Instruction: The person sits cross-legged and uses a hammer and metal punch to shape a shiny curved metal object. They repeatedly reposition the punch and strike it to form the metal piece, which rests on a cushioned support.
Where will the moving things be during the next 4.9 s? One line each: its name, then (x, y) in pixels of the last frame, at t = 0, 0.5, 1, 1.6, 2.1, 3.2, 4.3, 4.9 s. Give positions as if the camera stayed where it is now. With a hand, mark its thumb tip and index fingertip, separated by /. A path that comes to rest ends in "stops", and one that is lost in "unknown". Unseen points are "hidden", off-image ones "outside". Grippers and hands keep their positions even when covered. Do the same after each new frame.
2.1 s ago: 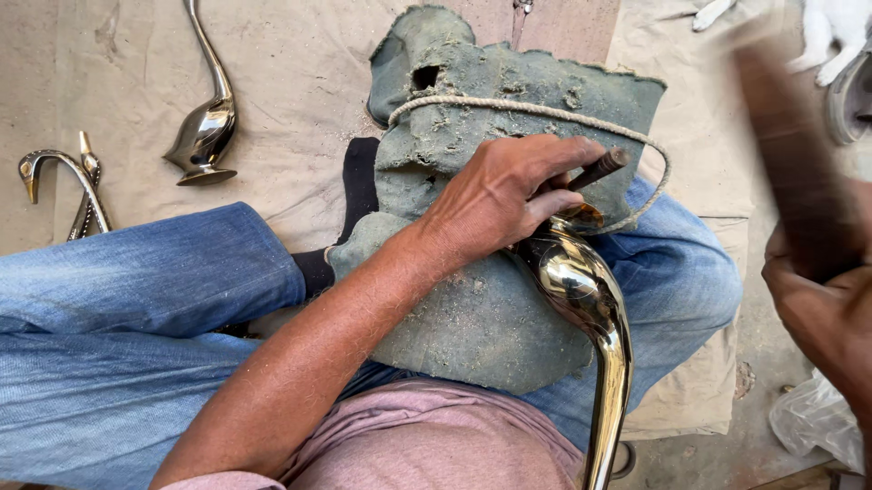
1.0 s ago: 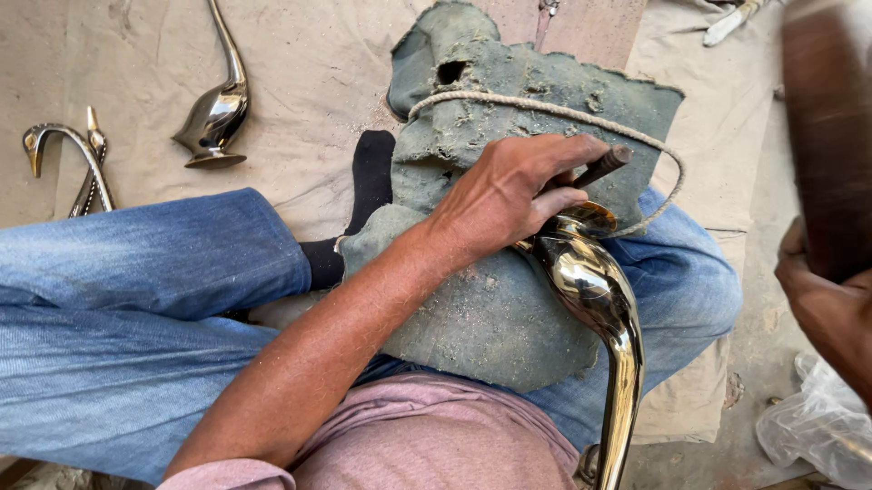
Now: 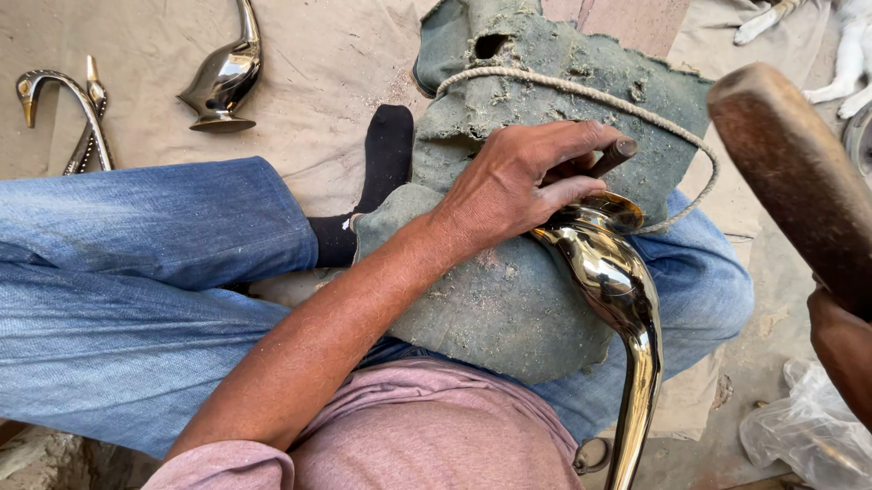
wooden mallet stick: (807, 191) (798, 186) (792, 173) outside (805, 154) (707, 340) (628, 293) (578, 276)
metal punch: (604, 163) (603, 158) (601, 157) (592, 165) (587, 166) (643, 272) (398, 73) (442, 100)
shiny brass swan figure: (629, 302) (629, 302) (629, 302) (629, 302) (629, 302) (660, 335) (568, 251) (504, 245)
rope loop: (599, 97) (599, 97) (599, 97) (599, 97) (599, 97) (599, 97) (587, 89) (542, 129)
left hand: (603, 191)/(626, 140) (603, 187)/(623, 130) (597, 189)/(609, 134) (596, 192)/(600, 136) (591, 190)/(592, 135) (569, 299)/(681, 271) (448, 109)/(463, 86) (434, 109)/(451, 99)
right hand: (833, 300)/(847, 267) (866, 288)/outside (824, 261)/(844, 191) (836, 243)/(854, 176) (830, 259)/(840, 183) (627, 373)/(653, 334) (534, 341)/(574, 291) (503, 344)/(531, 287)

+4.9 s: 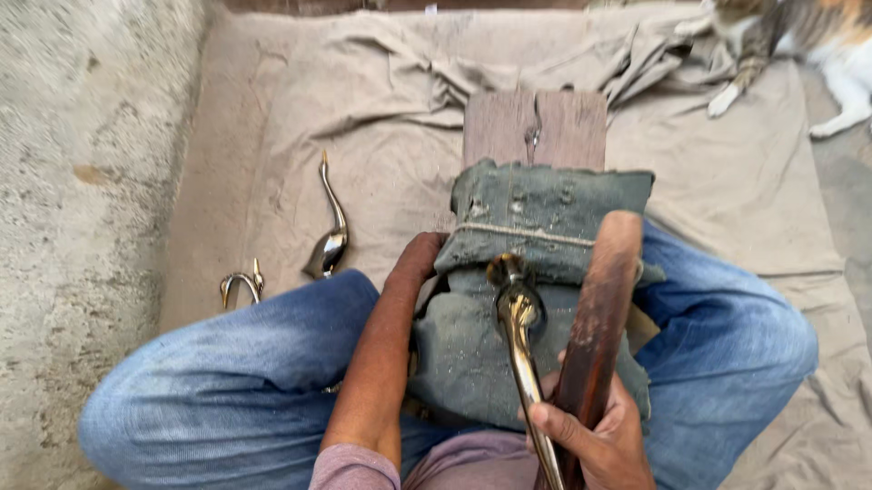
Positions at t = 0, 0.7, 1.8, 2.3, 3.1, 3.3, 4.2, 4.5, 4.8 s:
wooden mallet stick: (597, 340) (612, 337) (608, 342) (630, 345) (751, 270) (699, 280) (684, 265) (791, 206) (696, 268)
metal punch: (453, 240) (485, 251) (538, 197) (516, 201) (538, 253) (542, 256) (549, 255) (543, 250) (551, 255)
shiny brass swan figure: (518, 324) (536, 317) (538, 314) (544, 321) stops
rope loop: (538, 237) (558, 257) (541, 248) (485, 230) stops
left hand: (461, 243)/(472, 233) (508, 264)/(498, 254) (550, 194)/(543, 173) (499, 213)/(521, 194) (541, 269)/(542, 239) (543, 269)/(543, 241) (547, 273)/(547, 245) (543, 267)/(545, 233) (545, 271)/(553, 237)
right hand: (544, 409)/(565, 359) (560, 392)/(577, 341) (558, 396)/(572, 343) (559, 416)/(577, 360) (708, 344)/(726, 316) (733, 321)/(743, 277) (756, 298)/(734, 253) (762, 300)/(744, 247) (762, 300)/(747, 246)

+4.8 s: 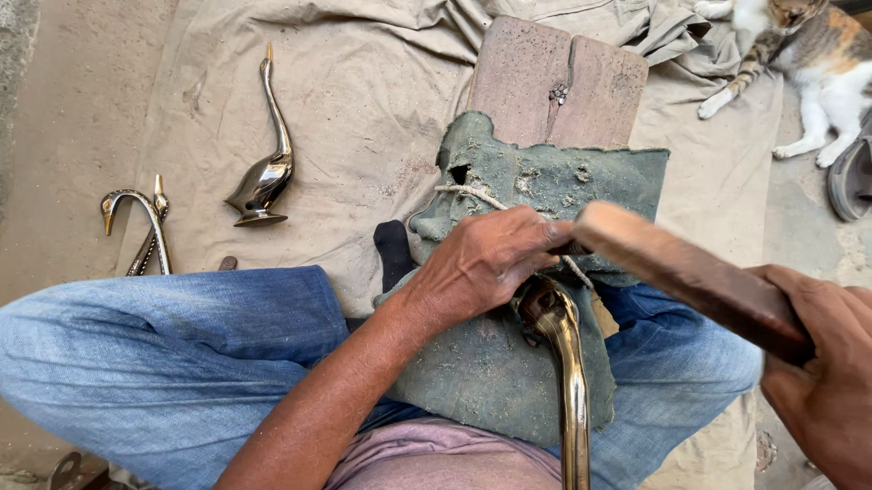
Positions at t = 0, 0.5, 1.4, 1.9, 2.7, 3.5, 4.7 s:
wooden mallet stick: (702, 283) (856, 240) (785, 211) (869, 189) (753, 280) (810, 348) (674, 365)
metal punch: (567, 248) (568, 241) (560, 212) (540, 229) (584, 241) (586, 246) (629, 273)
left hand: (552, 263)/(577, 227) (555, 260)/(572, 222) (556, 244)/(559, 191) (540, 253)/(544, 207) (576, 263)/(598, 230) (573, 264)/(596, 231) (613, 246)/(641, 258)
right hand: (763, 329)/(766, 272) (776, 322)/(783, 272) (775, 294)/(787, 251) (790, 266)/(803, 219) (729, 338)/(758, 313) (744, 335)/(788, 311) (642, 399)/(665, 381)

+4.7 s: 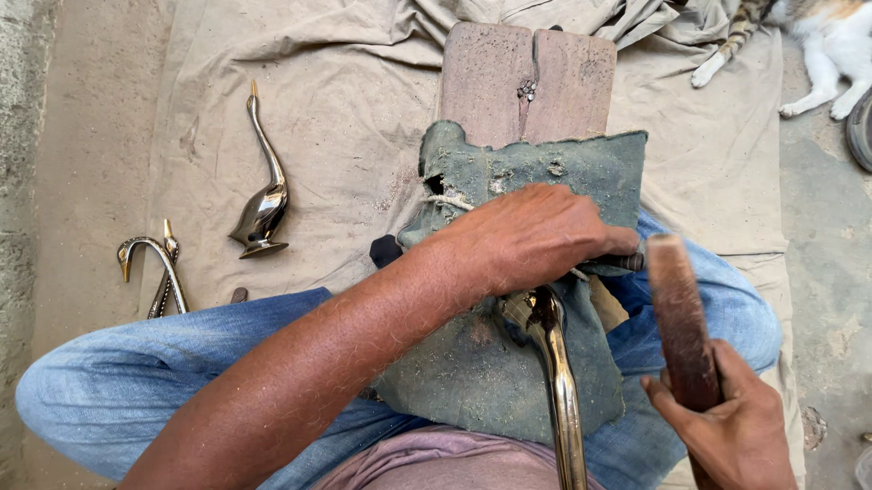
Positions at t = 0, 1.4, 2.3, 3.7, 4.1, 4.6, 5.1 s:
wooden mallet stick: (685, 347) (768, 340) (709, 276) (694, 241) (720, 209) (735, 207) (670, 226)
metal punch: (616, 260) (588, 231) (548, 237) (512, 238) (501, 230) (507, 232) (498, 236)
left hand: (595, 235)/(627, 243) (569, 244)/(613, 210) (542, 254)/(556, 213) (521, 253)/(511, 216) (514, 251)/(507, 208) (515, 256)/(508, 208) (514, 251)/(496, 213)
right hand: (656, 386)/(678, 364) (672, 371)/(725, 324) (743, 318)/(759, 246) (770, 267)/(740, 196) (730, 260)/(732, 199) (778, 252)/(760, 188) (744, 247)/(710, 179)

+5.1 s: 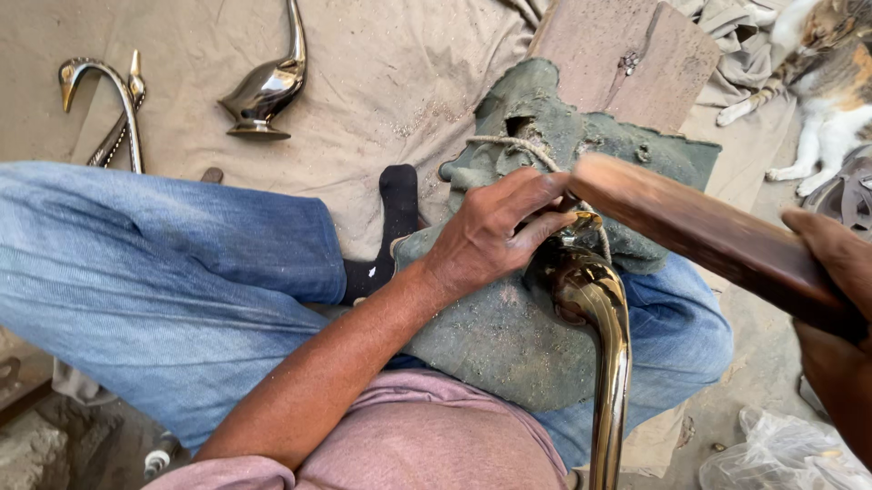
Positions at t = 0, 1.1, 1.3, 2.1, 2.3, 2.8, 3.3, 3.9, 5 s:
wooden mallet stick: (722, 245) (756, 205) (727, 242) (759, 167) (711, 199) (719, 153) (768, 274) (651, 353) (554, 123)
metal punch: (564, 203) (561, 207) (561, 210) (556, 207) (547, 198) (548, 203) (573, 294) hidden (473, 415)
shiny brass swan figure: (605, 308) (605, 308) (605, 308) (605, 308) (605, 308) (605, 308) (612, 310) (543, 317) (520, 338)
worn green cushion pad: (579, 157) (579, 157) (579, 157) (579, 157) (579, 157) (579, 157) (579, 157) (579, 157) (562, 199)
left hand: (571, 223)/(576, 180) (562, 232)/(576, 188) (562, 232)/(573, 193) (562, 226)/(563, 191) (558, 225)/(550, 177) (556, 228)/(546, 186) (546, 292)/(604, 271) (537, 354)/(550, 341) (502, 365)/(518, 357)
right hand: (780, 282)/(785, 214) (775, 275)/(794, 206) (779, 283)/(804, 219) (768, 271)/(774, 198) (770, 259)/(776, 187) (773, 252)/(781, 179) (691, 358)/(707, 331) (592, 383)/(618, 352) (550, 196)/(579, 167)

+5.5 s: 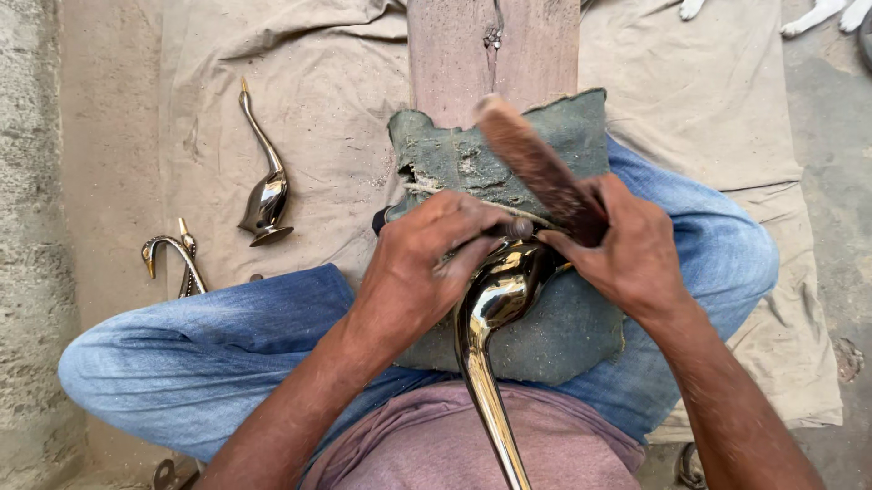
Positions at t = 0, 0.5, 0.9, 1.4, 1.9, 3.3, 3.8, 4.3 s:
wooden mallet stick: (548, 177) (686, 147) (665, 221) (609, 148) (756, 206) (736, 164) (723, 186) (689, 173)
metal punch: (512, 229) (551, 192) (530, 194) (556, 156) (560, 188) (557, 189) (553, 180) (541, 186)
rope loop: (511, 210) (511, 210) (531, 222) (550, 188) (501, 154) stops
left hand: (494, 250)/(505, 213) (543, 219)/(561, 177) (519, 221)/(543, 186) (524, 144)/(529, 124) (554, 221)/(568, 166) (551, 221)/(558, 170) (548, 213)/(561, 153) (540, 215)/(541, 164)
right hand: (544, 238)/(580, 194) (620, 199)/(665, 168) (617, 274)/(635, 251) (558, 229)/(599, 199) (702, 263)/(724, 222) (730, 249)/(734, 214) (734, 245)/(743, 209) (734, 227)/(725, 179)

